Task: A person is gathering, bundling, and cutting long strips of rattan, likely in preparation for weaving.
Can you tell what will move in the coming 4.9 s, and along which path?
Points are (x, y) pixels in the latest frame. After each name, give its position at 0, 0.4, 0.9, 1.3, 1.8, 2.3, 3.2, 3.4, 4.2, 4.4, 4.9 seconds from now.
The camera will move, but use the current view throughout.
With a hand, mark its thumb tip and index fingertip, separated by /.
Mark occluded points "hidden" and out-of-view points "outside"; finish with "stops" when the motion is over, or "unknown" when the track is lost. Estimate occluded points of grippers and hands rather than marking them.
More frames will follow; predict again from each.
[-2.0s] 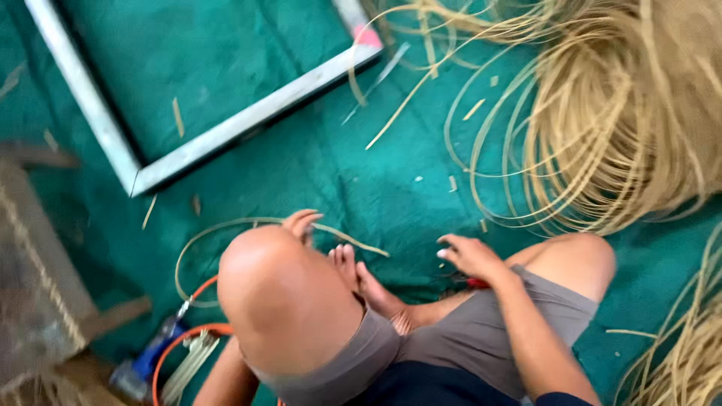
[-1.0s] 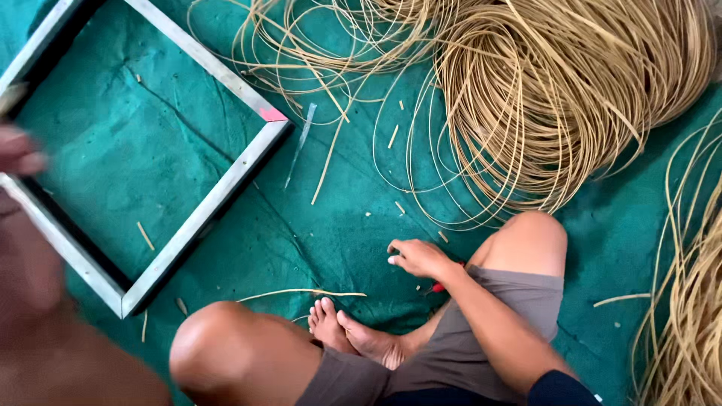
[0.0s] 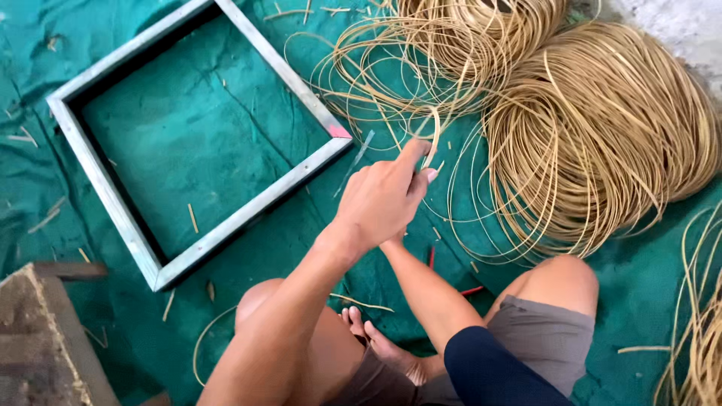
bundle of long rattan strips: (433, 138) (438, 131) (409, 147) (439, 209) (438, 208) (437, 199) (426, 209) (420, 212) (412, 213) (434, 221) (461, 241)
single curved rattan strip: (218, 318) (218, 318) (218, 318) (218, 318) (218, 318) (332, 298) (330, 213) (328, 214) (346, 200) (360, 216) (368, 225)
left hand: (426, 176)/(426, 154) (443, 160)/(448, 143) (415, 138)/(417, 139) (430, 230)/(428, 232) (445, 217)/(439, 212) (429, 209)/(429, 216) (423, 230)/(423, 230) (428, 234)/(425, 229) (412, 228)/(422, 226) (430, 241)/(441, 242) (445, 262)/(449, 270)
right hand: (365, 222)/(370, 203) (377, 228)/(389, 215) (380, 236)/(383, 234) (445, 249)/(441, 248) (425, 259)/(419, 249) (375, 316)/(379, 304) (424, 263)/(425, 260) (420, 260)/(420, 258) (447, 258)/(432, 254) (469, 254)/(453, 261) (483, 250)/(457, 259)

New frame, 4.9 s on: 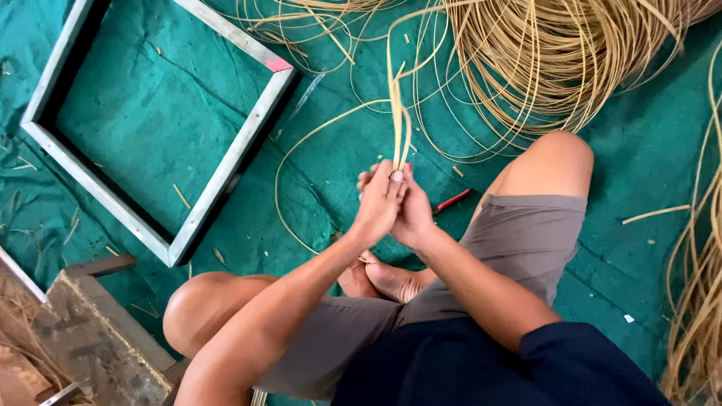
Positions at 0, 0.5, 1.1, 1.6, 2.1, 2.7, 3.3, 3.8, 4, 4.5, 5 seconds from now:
bundle of long rattan strips: (397, 147) (431, 146) (296, 135) (390, 124) (392, 154) (385, 137) (377, 150) (400, 146) (398, 153) (398, 146) (410, 152)
single curved rattan strip: (284, 158) (371, 141) hidden hidden hidden hidden hidden hidden hidden hidden hidden
left hand: (395, 173)/(401, 181) (396, 205)/(391, 207) (252, 14)/(279, 26) (366, 138)/(382, 132) (391, 160)/(393, 150) (365, 146)/(374, 146) (364, 149)/(362, 162) (397, 151)/(393, 165) (398, 158)/(395, 171) (388, 152)/(396, 163) (407, 160)/(408, 176)
right hand: (411, 150)/(383, 169) outside/(463, 6) (344, 235)/(345, 237) (406, 100)/(383, 109) (383, 181)/(382, 191) (403, 156)/(402, 123) (391, 152)/(379, 142) (412, 141)/(404, 145) (407, 151)/(407, 156) (402, 144)/(397, 149) (422, 131)/(417, 142)

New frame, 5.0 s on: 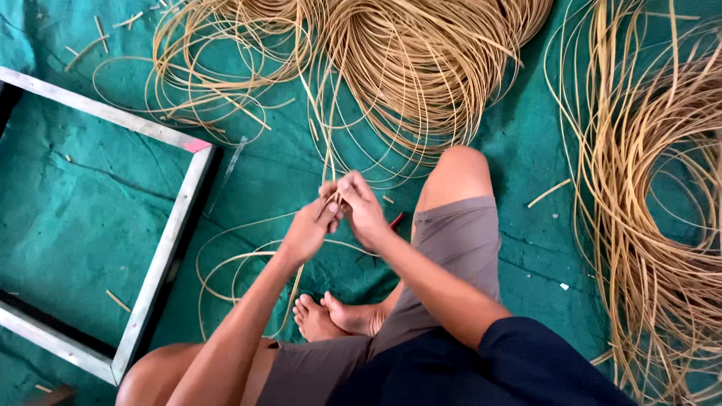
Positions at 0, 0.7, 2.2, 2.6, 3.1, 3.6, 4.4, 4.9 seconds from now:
bundle of long rattan strips: (335, 197) (353, 239) (357, 238) (341, 220) (280, 189) (231, 206) (243, 238) (268, 248)
single curved rattan strip: hidden (204, 249) (297, 236) (310, 247) (249, 264) stops
left hand: (336, 204)/(341, 218) (303, 209)/(304, 216) (297, 294)/(301, 298) (324, 297)/(316, 289) (165, 126)/(171, 143) (129, 143)/(162, 154) (179, 153)/(205, 154) (236, 161)/(260, 163)
right hand: (337, 178)/(337, 187) (343, 196)/(343, 200) (359, 188)/(349, 216) (330, 200)/(328, 212) (389, 165)/(396, 162) (354, 148)/(359, 117) (280, 271)/(261, 256) (297, 289)/(290, 281)

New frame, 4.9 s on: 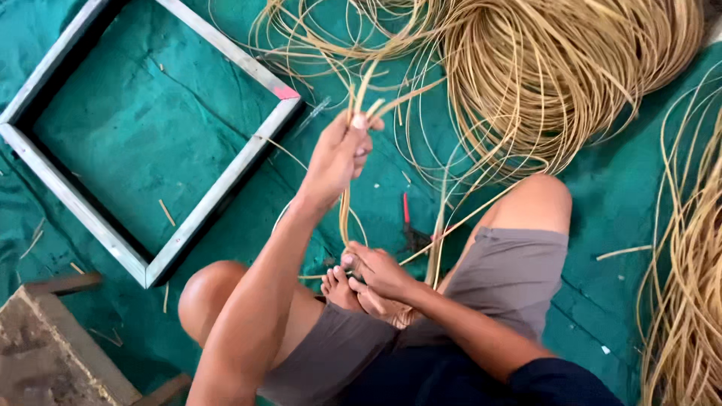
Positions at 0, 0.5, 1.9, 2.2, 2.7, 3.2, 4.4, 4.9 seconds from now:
bundle of long rattan strips: (344, 209) (404, 161) (383, 147) (454, 156) (380, 167) (345, 177) (347, 202) (354, 204)
left hand: (357, 116)/(375, 125) (398, 169)/(393, 183) (358, 117)/(382, 131) (386, 115)/(415, 141) (261, 79)/(289, 98) (321, 81)/(337, 95) (380, 118)/(391, 144) (383, 128)/(379, 115)
right hand: (350, 257)/(344, 247) (421, 153)/(413, 140) (407, 174)/(388, 182) (467, 162)/(435, 170) (552, 118)/(569, 108) (365, 211)/(371, 216) (403, 151)/(404, 112) (376, 164)/(370, 163)

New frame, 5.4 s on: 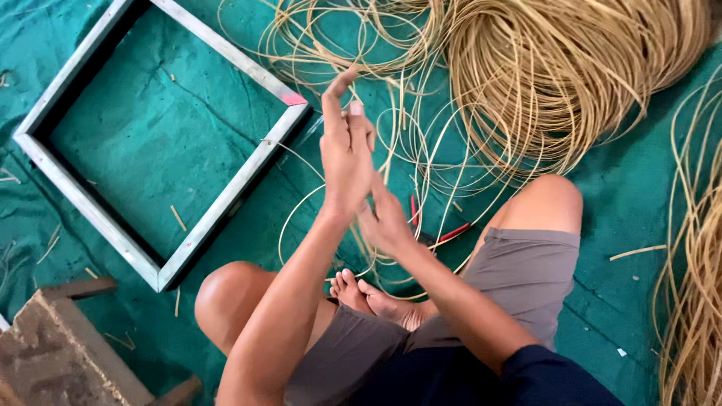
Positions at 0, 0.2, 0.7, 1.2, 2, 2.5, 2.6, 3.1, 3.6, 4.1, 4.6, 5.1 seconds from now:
bundle of long rattan strips: (363, 214) (362, 200) (464, 144) (402, 191) (360, 187) (394, 163) (398, 162) (389, 183) (343, 179) (323, 219) (408, 171) (374, 175)
left hand: (352, 106)/(354, 76) (331, 101)/(348, 96) (389, 96)/(418, 129) (320, 86)/(348, 99) (370, 102)/(382, 120) (403, 148)/(410, 149) (405, 152)/(406, 155) (415, 143)/(421, 157) (333, 70)/(321, 100) (369, 114)/(367, 119) (430, 151)/(430, 137) (401, 111)/(411, 126)
right hand: (356, 196)/(354, 182) (351, 195)/(348, 179) (485, 143)/(448, 151) (544, 110)/(563, 102) (397, 213)/(383, 204) (403, 162)/(411, 156) (412, 164)/(417, 163) (505, 111)/(505, 100) (371, 235)/(372, 237) (379, 194)/(386, 181) (435, 145)/(438, 137) (415, 173)/(395, 150)

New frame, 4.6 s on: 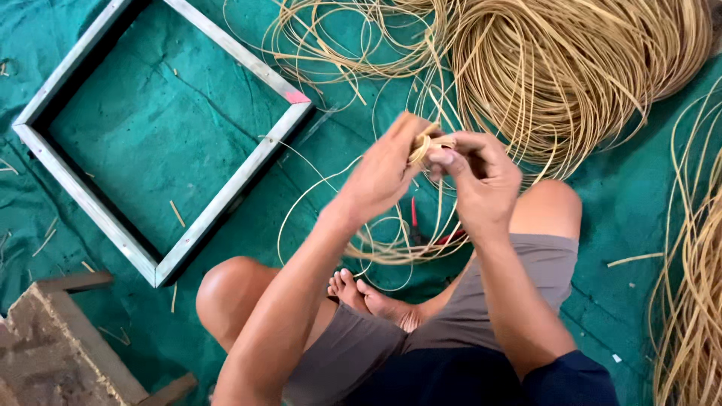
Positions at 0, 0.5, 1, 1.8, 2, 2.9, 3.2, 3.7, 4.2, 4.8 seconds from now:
bundle of long rattan strips: (412, 175) (377, 178) (374, 176) (409, 157) (399, 184) (369, 175) (351, 192) (365, 213) (416, 178) (427, 174)
left hand: (435, 155)/(435, 141) (408, 116)/(416, 130) (356, 93)/(370, 97) (259, 57)/(283, 65) (325, 81)/(349, 96) (329, 83)/(350, 102) (345, 89)/(358, 107) (421, 170)/(409, 185) (420, 179)/(438, 138) (441, 175)/(459, 96)
right hand: (440, 149)/(443, 141) (417, 176)/(399, 153) (384, 193)/(376, 196) (670, 165)/(637, 169) (541, 125)/(596, 105) (379, 202)/(369, 168) (367, 242)/(362, 229) (427, 163)/(416, 120) (443, 157)/(447, 148) (450, 142)/(449, 132)

